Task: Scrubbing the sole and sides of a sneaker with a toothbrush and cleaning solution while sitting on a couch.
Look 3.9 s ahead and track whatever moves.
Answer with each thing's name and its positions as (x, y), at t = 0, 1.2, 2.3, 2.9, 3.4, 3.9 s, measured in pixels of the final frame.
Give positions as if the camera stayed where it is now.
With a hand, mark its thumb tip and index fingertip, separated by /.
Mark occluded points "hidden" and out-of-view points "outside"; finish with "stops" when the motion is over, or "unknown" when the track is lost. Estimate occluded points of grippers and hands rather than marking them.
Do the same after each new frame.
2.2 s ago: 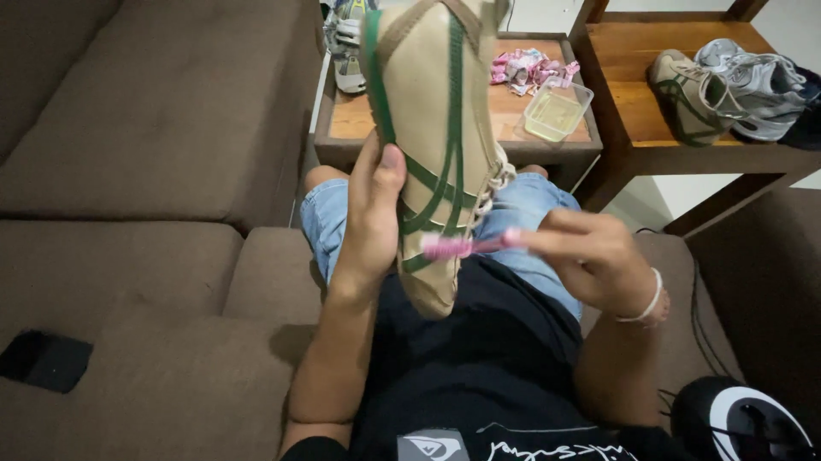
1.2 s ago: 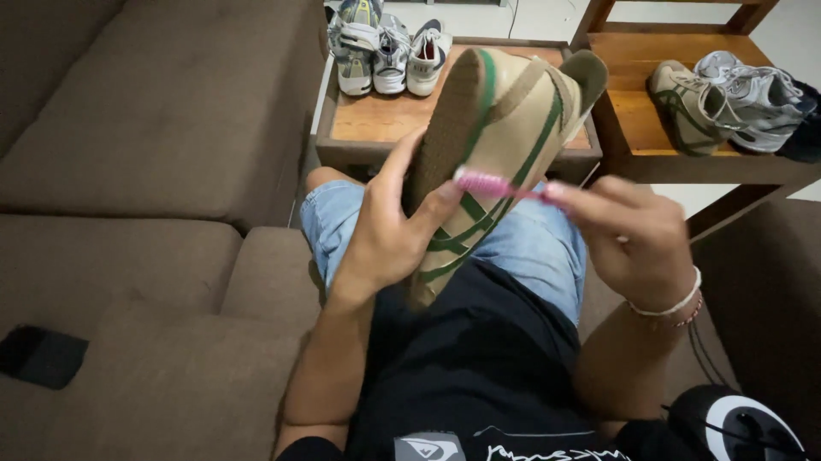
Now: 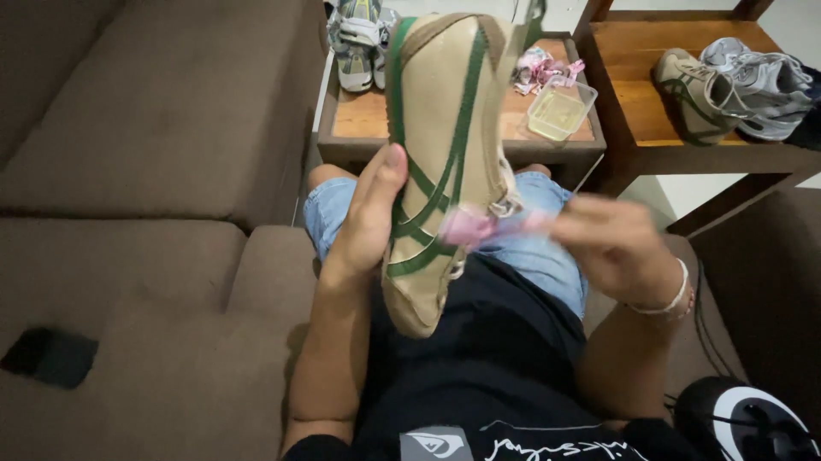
beige sneaker with green stripes: (445, 166) (423, 150) (455, 143) (461, 145) (468, 149) (481, 154)
pink toothbrush: (523, 224) (497, 233) (502, 235) (535, 173) (536, 166) (539, 153)
left hand: (398, 146)/(443, 139) (378, 124)/(424, 98) (424, 145)/(418, 106) (431, 156)/(426, 106) (431, 157)/(427, 110) (449, 159)/(433, 111)
right hand: (559, 235)/(532, 225) (533, 232)/(504, 231) (541, 246)/(511, 230) (563, 203)/(546, 184) (563, 198)/(548, 178) (565, 182)/(544, 160)

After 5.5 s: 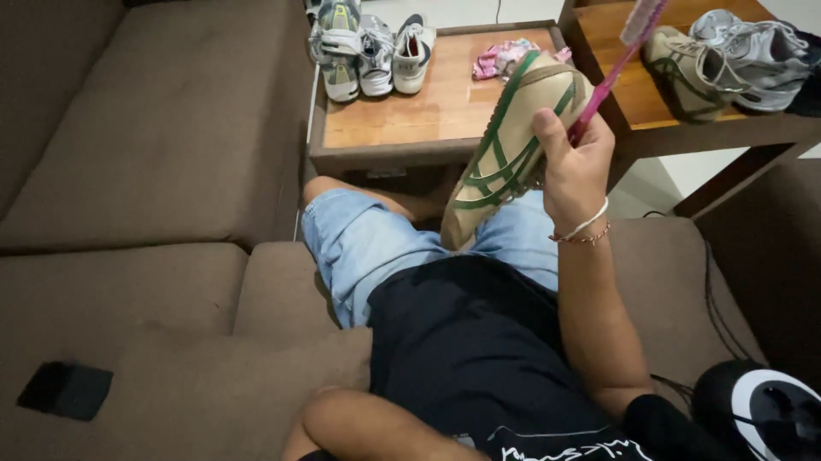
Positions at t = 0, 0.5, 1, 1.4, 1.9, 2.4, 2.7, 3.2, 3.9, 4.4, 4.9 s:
beige sneaker with green stripes: (516, 143) (512, 141) (517, 147) (537, 167) (480, 139) (481, 136) (479, 137) (476, 134) (464, 132) (458, 131) (457, 134)
pink toothbrush: (612, 74) (612, 79) (618, 82) (677, 87) (550, 117) (570, 114) (551, 145) (562, 134) (526, 151) (536, 141) (515, 193)
right hand: (543, 101)/(543, 104) (543, 104)/(542, 106) (547, 120)/(549, 100) (591, 119)/(585, 102) (572, 162)/(554, 133) (581, 161)/(571, 131) (574, 170)/(560, 138) (578, 167)/(566, 136) (554, 179)/(537, 153) (562, 168)/(546, 141) (546, 202)/(524, 180)

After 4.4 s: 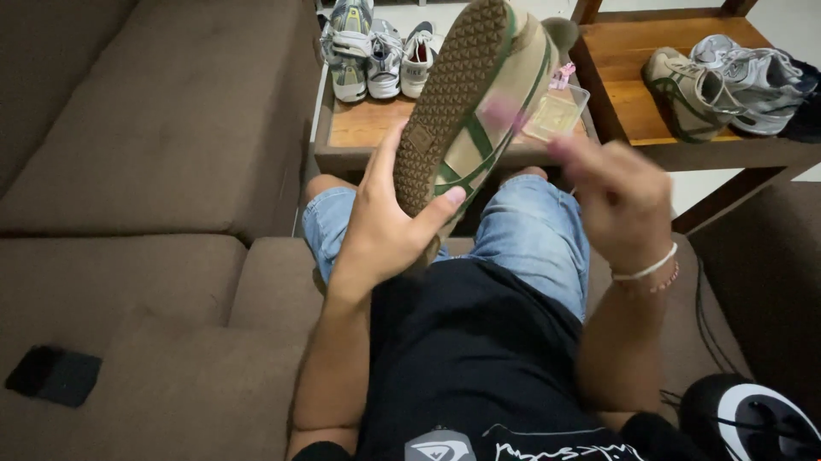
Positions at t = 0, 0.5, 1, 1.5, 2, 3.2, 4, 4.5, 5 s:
beige sneaker with green stripes: (472, 125) (471, 128) (446, 116) (435, 113) (448, 114) (469, 124) (438, 120) (437, 122) (469, 123)
pink toothbrush: (545, 141) (522, 190) (492, 227) (471, 253) (524, 156) (526, 164) (510, 197) (510, 186) (534, 158)
left hand: (458, 190)/(411, 118) (432, 183)/(440, 133) (400, 163)/(426, 122) (394, 158)/(419, 119) (445, 214)/(406, 118) (451, 209)/(409, 120) (393, 168)/(419, 123) (400, 164)/(430, 130) (432, 185)/(427, 121)
right hand: (569, 169)/(555, 141) (551, 201)/(532, 178) (532, 211)/(508, 202) (517, 226)/(482, 224) (551, 176)/(534, 148) (562, 187)/(544, 159) (541, 214)/(517, 197) (530, 211)/(506, 198) (559, 190)/(538, 170)

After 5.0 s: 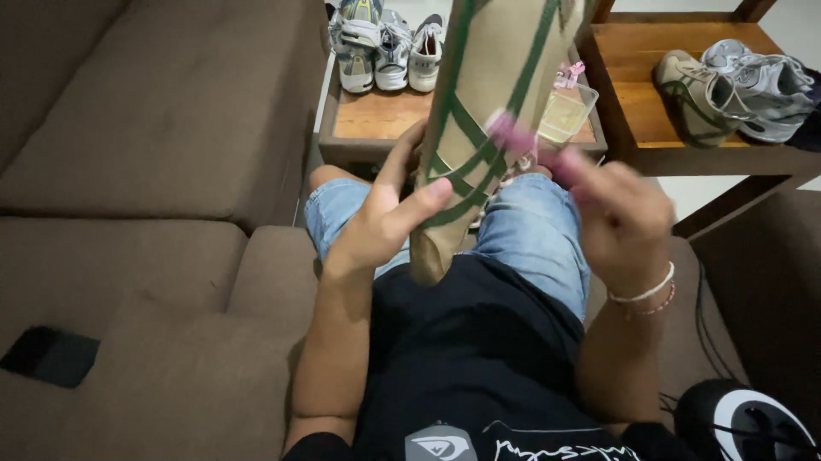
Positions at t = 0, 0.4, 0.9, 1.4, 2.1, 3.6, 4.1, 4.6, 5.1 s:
beige sneaker with green stripes: (485, 118) (498, 123) (497, 126) (492, 126) (470, 127) (476, 116) (482, 128) (483, 122) (490, 127)
pink toothbrush: (548, 156) (539, 171) (523, 166) (530, 153) (535, 152) (559, 126) (552, 145) (529, 165) (556, 141)
left hand: (445, 180)/(441, 115) (463, 191)/(441, 114) (465, 192)/(432, 115) (462, 188)/(429, 111) (432, 142)/(457, 142) (462, 210)/(445, 113) (464, 221)/(456, 115) (466, 220)/(455, 113) (472, 228)/(465, 114)
right hand: (571, 190)/(551, 169) (600, 170)/(570, 148) (586, 161)/(555, 141) (586, 167)/(560, 138) (483, 176)/(498, 181) (564, 161)/(545, 152) (577, 157)/(558, 138) (572, 172)/(548, 157) (582, 161)/(569, 139)

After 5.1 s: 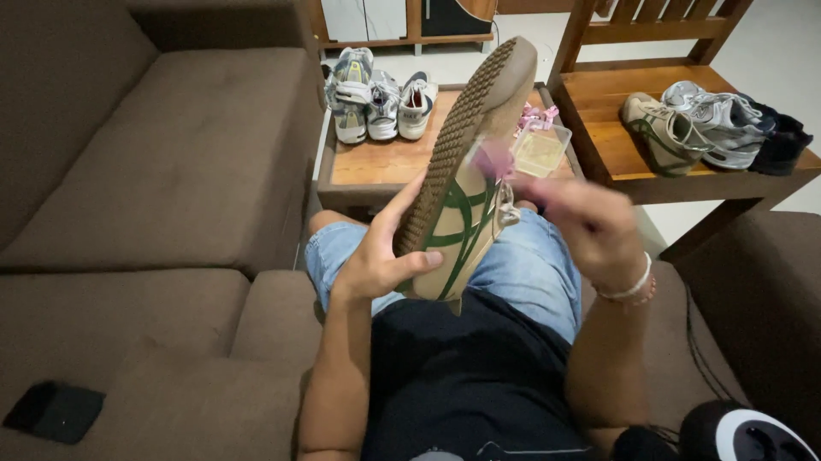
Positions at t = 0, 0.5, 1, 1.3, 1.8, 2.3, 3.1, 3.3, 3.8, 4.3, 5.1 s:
beige sneaker with green stripes: (464, 173) (471, 183) (474, 188) (472, 187) (470, 180) (466, 171) (463, 163) (457, 164) (460, 159) (445, 147) (430, 150)
pink toothbrush: (526, 182) (554, 156) (572, 147) (560, 163) (538, 182) (521, 216) (513, 221) (527, 196) (527, 196) (505, 231) (489, 247)
left hand: (454, 262)/(443, 163) (449, 268)/(443, 169) (436, 277)/(446, 171) (435, 269)/(442, 170) (450, 269)/(444, 169) (459, 258)/(436, 159) (455, 256)/(432, 159) (451, 260)/(428, 155) (447, 273)/(429, 154) (431, 265)/(402, 146) (406, 252)/(388, 142)
right hand: (551, 198)/(537, 180) (558, 187)/(546, 168) (567, 187)/(564, 162) (563, 194)/(554, 171) (555, 210)/(536, 193) (557, 225)/(535, 212) (552, 224)/(530, 210) (554, 214)/(534, 199) (550, 217)/(527, 206) (543, 234)/(518, 229) (528, 258)/(496, 251)

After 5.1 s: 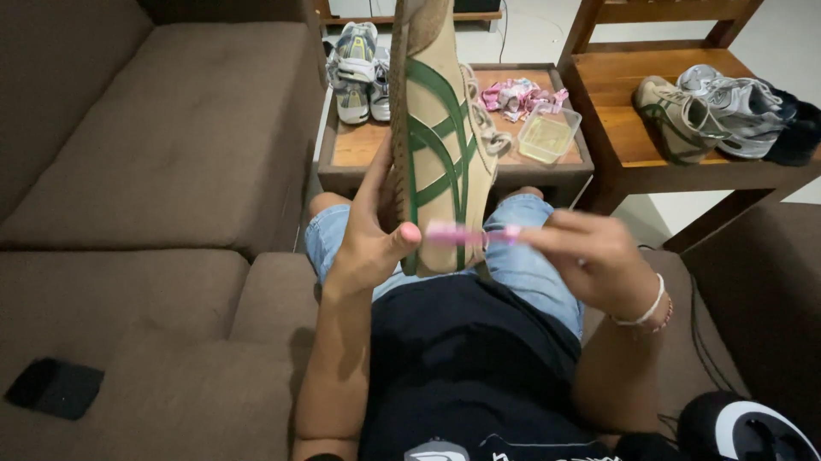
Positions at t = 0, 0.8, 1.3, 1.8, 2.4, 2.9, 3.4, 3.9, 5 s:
beige sneaker with green stripes: (440, 131) (397, 134) (403, 166) (460, 186) (472, 186) (467, 193) (463, 178) (466, 186) (416, 158)
pink toothbrush: (498, 234) (617, 127) (552, 156) (499, 178) (557, 142) (530, 177) (526, 203) (521, 193) (495, 238)
left hand: (414, 239)/(394, 121) (385, 192)/(386, 136) (372, 189)/(418, 165) (430, 216)/(453, 181) (440, 221)/(470, 167) (422, 200)/(475, 173) (415, 204)/(466, 179) (425, 208)/(467, 183) (377, 174)/(424, 170)
right hand: (538, 247)/(506, 239) (610, 161)/(613, 129) (556, 159)/(554, 149) (526, 192)/(510, 180) (568, 180)/(552, 168) (556, 202)/(529, 195) (554, 229)/(536, 210) (554, 212)/(535, 197) (534, 240)/(508, 227)

